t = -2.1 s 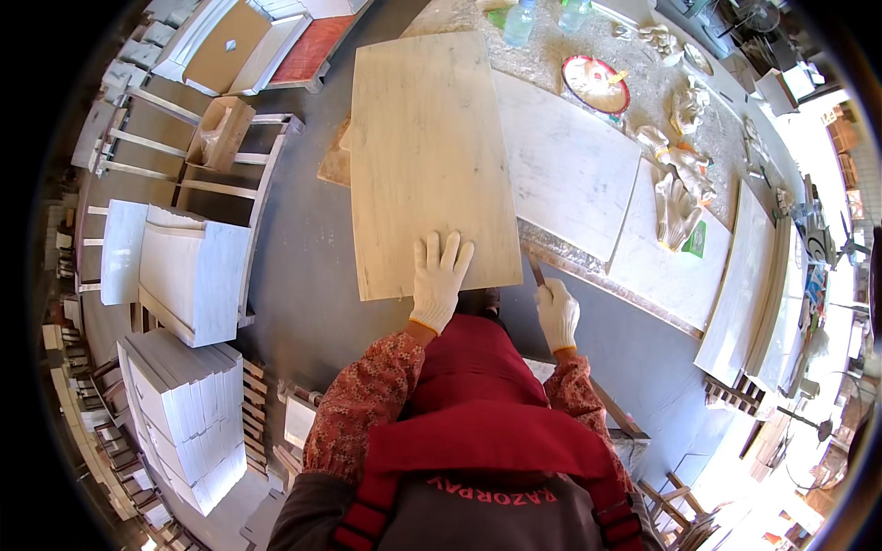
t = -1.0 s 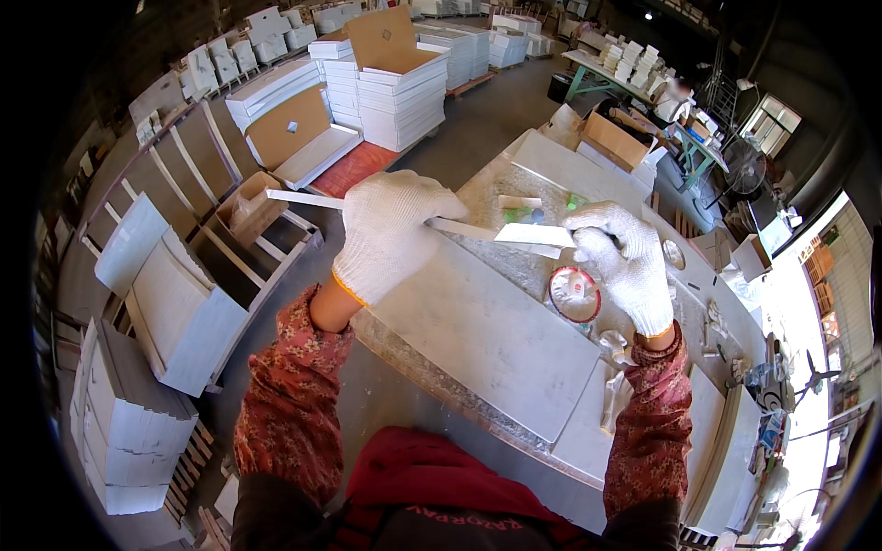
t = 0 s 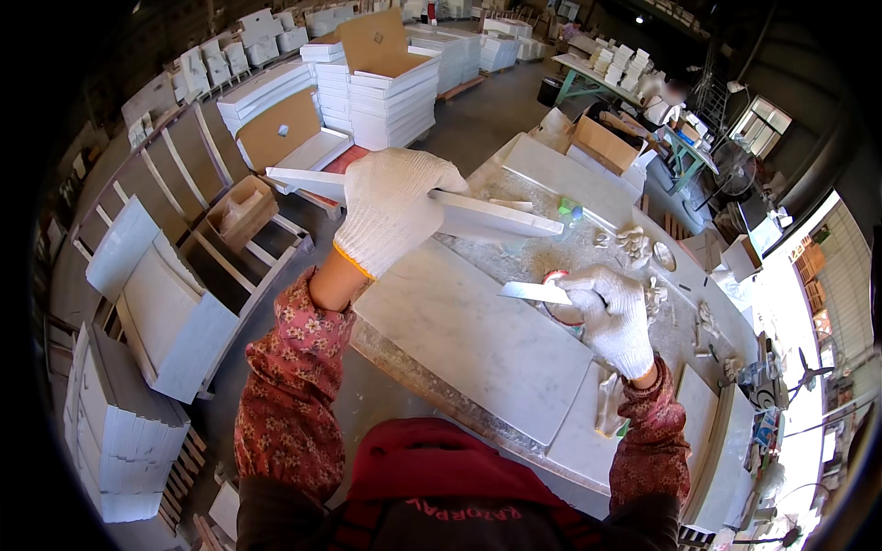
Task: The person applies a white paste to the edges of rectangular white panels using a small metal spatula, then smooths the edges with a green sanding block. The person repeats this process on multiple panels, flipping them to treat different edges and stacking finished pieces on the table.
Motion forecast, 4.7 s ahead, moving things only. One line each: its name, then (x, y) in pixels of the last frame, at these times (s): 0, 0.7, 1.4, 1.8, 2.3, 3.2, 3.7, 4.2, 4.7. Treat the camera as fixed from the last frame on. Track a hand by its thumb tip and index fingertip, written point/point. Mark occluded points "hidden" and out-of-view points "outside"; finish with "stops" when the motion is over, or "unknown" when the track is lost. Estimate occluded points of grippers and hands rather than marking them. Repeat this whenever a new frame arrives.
rectangular white marble panel: (413, 204) (416, 210) (417, 207) (416, 215) (410, 213) (414, 233) (411, 255) (431, 328) (415, 341)
small metal spatula blade: (535, 292) (521, 222) (596, 224) (506, 239) (486, 225) (524, 254) (579, 295) (557, 318) hidden
left hand: (424, 195)/(451, 198) (430, 200)/(450, 204) (435, 199)/(451, 197) (437, 218)/(452, 213) (444, 214)/(453, 213) (429, 233)/(455, 226) (411, 275)/(439, 270) (394, 423)/(423, 414) (408, 443)/(425, 432)
right hand: (577, 287)/(568, 283) (563, 224)/(556, 215) (629, 246)/(627, 235) (552, 233)/(539, 217) (529, 216)/(522, 202) (567, 250)/(558, 234) (596, 300)/(595, 295) (553, 329)/(572, 324) (622, 433)/(643, 423)

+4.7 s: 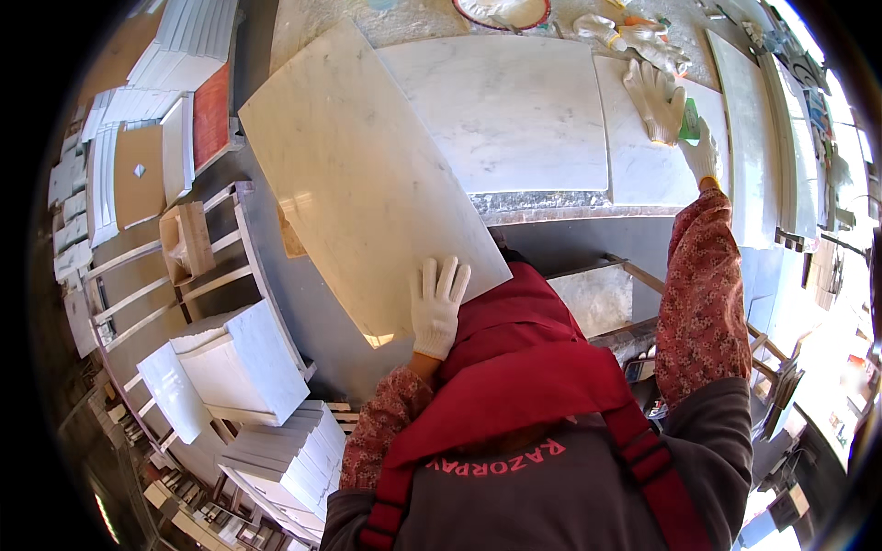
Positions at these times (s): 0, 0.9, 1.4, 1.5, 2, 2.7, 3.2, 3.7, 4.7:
rectangular white marble panel: (369, 186) (379, 197) (380, 200) (379, 199) (376, 194) (365, 171) (368, 167) (353, 172) (365, 170)
green sanding block: (688, 121) (598, 232) (509, 241) (511, 260) (501, 254) (512, 276) (503, 252) (485, 242) hidden
left hand: (455, 292)/(462, 266) (489, 291)/(500, 266) (440, 219)/(411, 184) (443, 210)/(406, 170) (449, 190)/(393, 141) (447, 206)/(396, 151) (452, 200)/(405, 145) (445, 200)/(400, 149) (453, 199)/(411, 139)
right hand: (680, 133)/(697, 114) (596, 252)/(606, 206) (525, 250)/(525, 199) (523, 264)/(526, 213) (508, 247)/(508, 217) (507, 273)/(511, 244) (493, 239)/(501, 211) (484, 227)/(487, 199) (504, 260)/(510, 228)

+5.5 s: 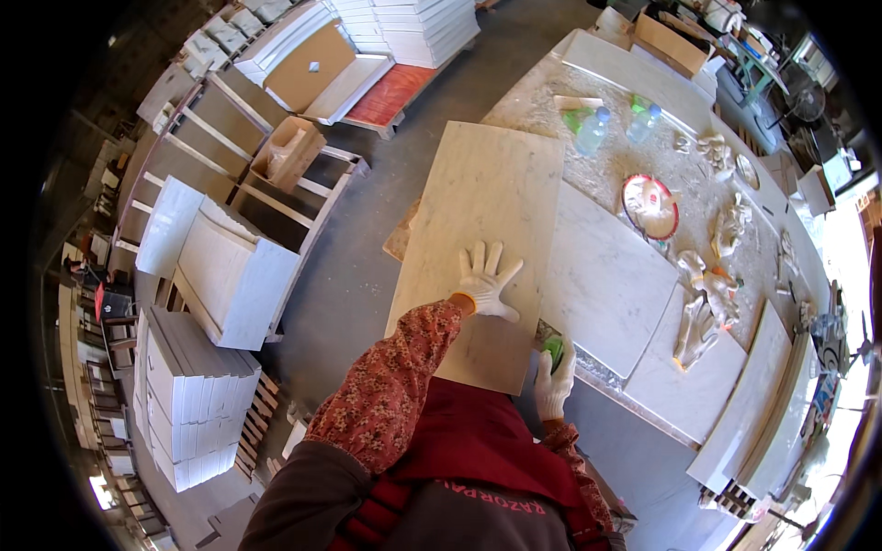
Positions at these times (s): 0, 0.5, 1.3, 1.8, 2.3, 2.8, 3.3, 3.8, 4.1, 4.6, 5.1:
rectangular white marble panel: (480, 248) (485, 253) (482, 261) (481, 262) (480, 262) (478, 263) (490, 255) (506, 245) (512, 237) (494, 226) (497, 211)
green sanding block: (553, 350) (530, 421) (503, 409) (529, 405) (435, 359) (485, 416) (475, 367) (579, 365) (694, 330) (696, 345) (696, 345)
left hand: (515, 319)/(516, 260) (515, 309)/(537, 257) (509, 303)/(535, 251) unknown
right hand: (548, 354)/(569, 338) (558, 420)/(559, 416) (520, 414)/(530, 422) (540, 406)/(556, 420) (435, 360)/(454, 344) (497, 429)/(500, 413) (481, 364)/(495, 362) (568, 359)/(574, 354) (676, 333)/(701, 328) (632, 193)/(645, 200) (640, 196)/(650, 204)

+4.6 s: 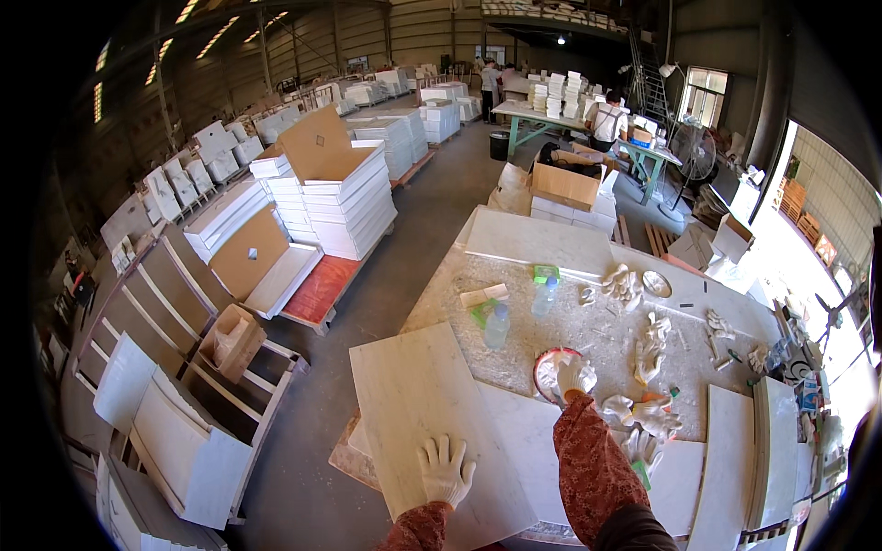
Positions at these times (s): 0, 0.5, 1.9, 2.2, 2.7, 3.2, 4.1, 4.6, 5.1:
rectangular white marble panel: (434, 430) (432, 417) (448, 442) stops
small metal spatula blade: hidden hidden hidden (578, 390) (572, 386) (580, 394) (562, 523) (559, 519) (550, 513)
left hand: (472, 461)/(461, 443) (484, 459)/(474, 440) (488, 464)/(481, 457) (483, 465)/(475, 456) (483, 466)/(475, 456) (485, 466)/(476, 455) (511, 503)/(505, 488) (507, 508)/(502, 493) (519, 521)/(525, 505)
right hand: (560, 361)/(574, 362) (569, 359)/(582, 362) (584, 391)/(585, 391) (583, 390)/(587, 388) (584, 379)/(586, 382) (597, 399)/(593, 399) (578, 528)/(576, 525) (576, 525)/(577, 521) (564, 517)/(566, 516)

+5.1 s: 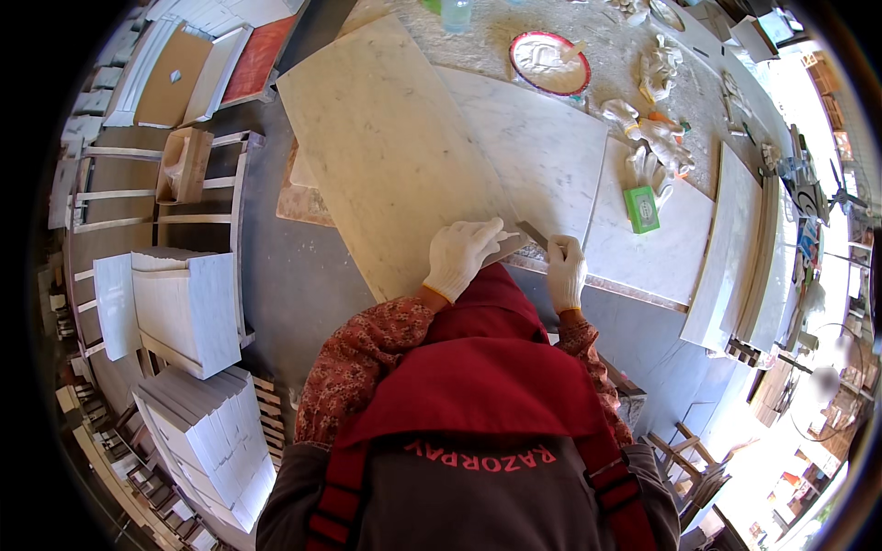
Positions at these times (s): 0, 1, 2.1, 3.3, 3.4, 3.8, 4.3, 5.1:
rectangular white marble panel: (394, 157) (394, 157) (394, 157) (394, 157) (394, 157) (380, 146) (376, 141) (399, 155)
small metal spatula blade: (532, 234) (589, 263) (579, 276) (602, 256) (600, 220) (577, 85) (581, 83) (541, 242)
left hand: (496, 246)/(500, 223) (507, 243)/(511, 236) (502, 243)/(506, 238) (512, 51)/(491, 42) (505, 69)/(477, 51) (449, 147)/(424, 131) (448, 134)/(426, 117) (440, 139)/(419, 123)
right hand: (550, 243)/(552, 242) (600, 279)/(592, 280) (591, 291)/(584, 291) (600, 271)/(597, 266) (604, 240)/(600, 235) (594, 94)/(593, 92) (592, 83)/(594, 90) (562, 249)/(559, 243)

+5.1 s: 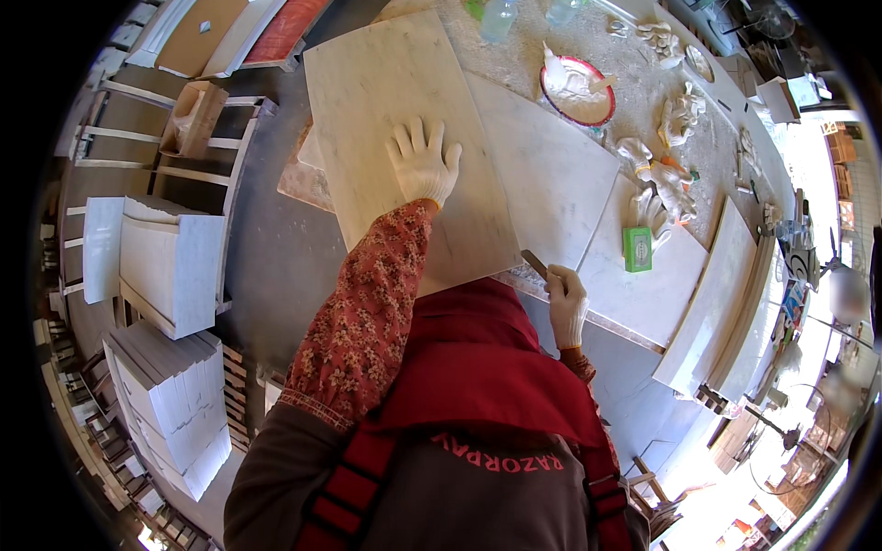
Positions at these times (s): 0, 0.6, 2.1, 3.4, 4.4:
small metal spatula blade: (535, 263) (562, 250) (542, 260) (503, 241) (509, 245)
right hand: (554, 274)/(552, 268) (577, 264)/(577, 257) (559, 269)/(555, 264) (530, 245)/(524, 237) (537, 259)/(527, 245)

